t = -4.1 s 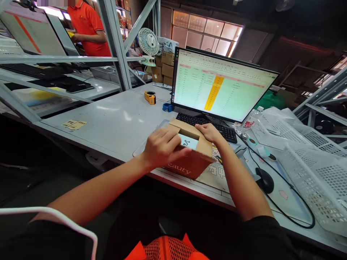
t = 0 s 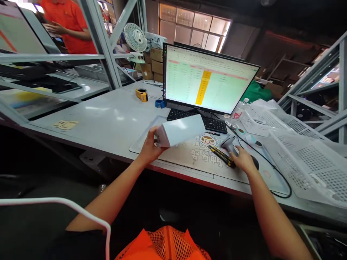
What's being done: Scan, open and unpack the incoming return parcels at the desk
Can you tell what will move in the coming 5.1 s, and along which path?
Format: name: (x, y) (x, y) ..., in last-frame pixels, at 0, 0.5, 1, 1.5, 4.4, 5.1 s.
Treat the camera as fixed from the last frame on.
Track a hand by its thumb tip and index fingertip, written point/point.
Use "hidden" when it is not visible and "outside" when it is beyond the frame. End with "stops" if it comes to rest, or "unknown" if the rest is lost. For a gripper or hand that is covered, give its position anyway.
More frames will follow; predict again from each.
pink and white product box: (181, 131) (183, 145) (181, 145) (164, 137) hidden hidden
taped brown cardboard parcel with label: hidden hidden hidden hidden (94, 198) (77, 198)
grey handheld barcode scanner: (230, 146) (235, 139) (233, 141) (230, 143) hidden hidden
left hand: (170, 144)/(160, 128) (165, 144)/(166, 142) (164, 142)/(171, 140) (158, 139)/(145, 122) (78, 223)/(69, 230) (64, 210)/(73, 212)

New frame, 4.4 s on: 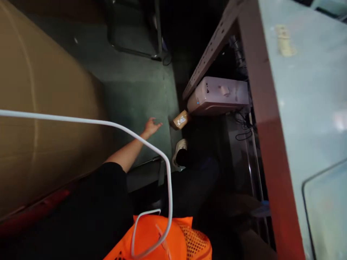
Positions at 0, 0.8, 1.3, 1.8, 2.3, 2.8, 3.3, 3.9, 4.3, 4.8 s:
taped brown cardboard parcel with label: (181, 120) (183, 116) (241, 173) outside outside outside outside outside outside outside
left hand: (164, 124)/(158, 119) (174, 116)/(172, 119) unknown

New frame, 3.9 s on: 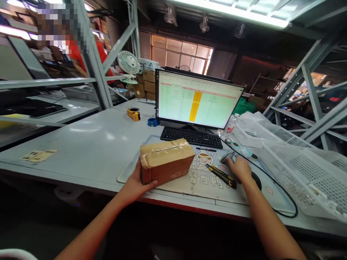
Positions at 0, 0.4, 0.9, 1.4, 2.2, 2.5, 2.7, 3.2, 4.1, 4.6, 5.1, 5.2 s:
taped brown cardboard parcel with label: (166, 161) (167, 160) (168, 162) (171, 167) (170, 170) (170, 171) (170, 172) (168, 164) (173, 168) (166, 167) (153, 164) (149, 162)
grey handheld barcode scanner: (230, 159) (231, 161) (233, 164) (234, 167) stops
yellow and black utility knife: (221, 176) (221, 176) (221, 176) (214, 168) (211, 179) (212, 186) (212, 188) (206, 209) (201, 170) (197, 188) (174, 164) (170, 160)
left hand: (157, 179)/(147, 159) (160, 176)/(152, 161) (159, 177)/(151, 160) (159, 184)/(159, 167) (159, 183)/(156, 170) (160, 184)/(154, 172) (160, 185)/(154, 174) (157, 178)/(150, 163) (165, 177)/(179, 152) (155, 178)/(165, 151) (147, 179)/(143, 147) (145, 178)/(138, 146)
right hand: (228, 157)/(235, 155) (210, 143)/(211, 141) (204, 142)/(207, 141) (214, 171)/(211, 164) (206, 182)/(202, 166) (207, 189)/(203, 171) (206, 191)/(203, 173) (203, 204)/(200, 185) (200, 173)/(198, 152) (201, 194)/(196, 172) (181, 166)/(165, 158) (177, 163)/(160, 157)

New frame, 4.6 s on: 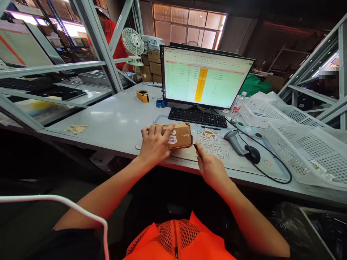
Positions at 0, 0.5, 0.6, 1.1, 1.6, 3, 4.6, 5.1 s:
taped brown cardboard parcel with label: (172, 136) (162, 133) (159, 131) (151, 133) (175, 135) (172, 136) (271, 156) hidden
yellow and black utility knife: (197, 151) (178, 128) (175, 126) (204, 136) (216, 144) stops
left hand: (164, 144)/(171, 123) (158, 144)/(152, 118) (156, 143)/(149, 117) (143, 142)/(131, 119) (165, 149)/(159, 129) (176, 120)/(174, 121) unknown
right hand: (201, 158)/(198, 142) (184, 134)/(171, 127) (182, 133)/(167, 127) (205, 139)/(196, 133) (187, 138)/(187, 127) (188, 146)/(180, 140) (330, 218)/outside unknown

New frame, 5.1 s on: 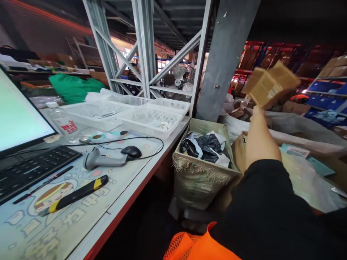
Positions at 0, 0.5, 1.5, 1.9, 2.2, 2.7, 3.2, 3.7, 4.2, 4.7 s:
grey handheld barcode scanner: (100, 159) (100, 159) (31, 185) (51, 175) (86, 162) (90, 164) (94, 166) (98, 168) stops
right hand: (249, 99)/(259, 98) (130, 153)/(128, 145) (45, 195)/(65, 185) (58, 185)/(69, 175) (82, 175)/(85, 165) (51, 170)/(52, 162) (29, 190)/(25, 188) (124, 151)/(123, 144) (128, 158)/(127, 151) (127, 157)/(126, 151)

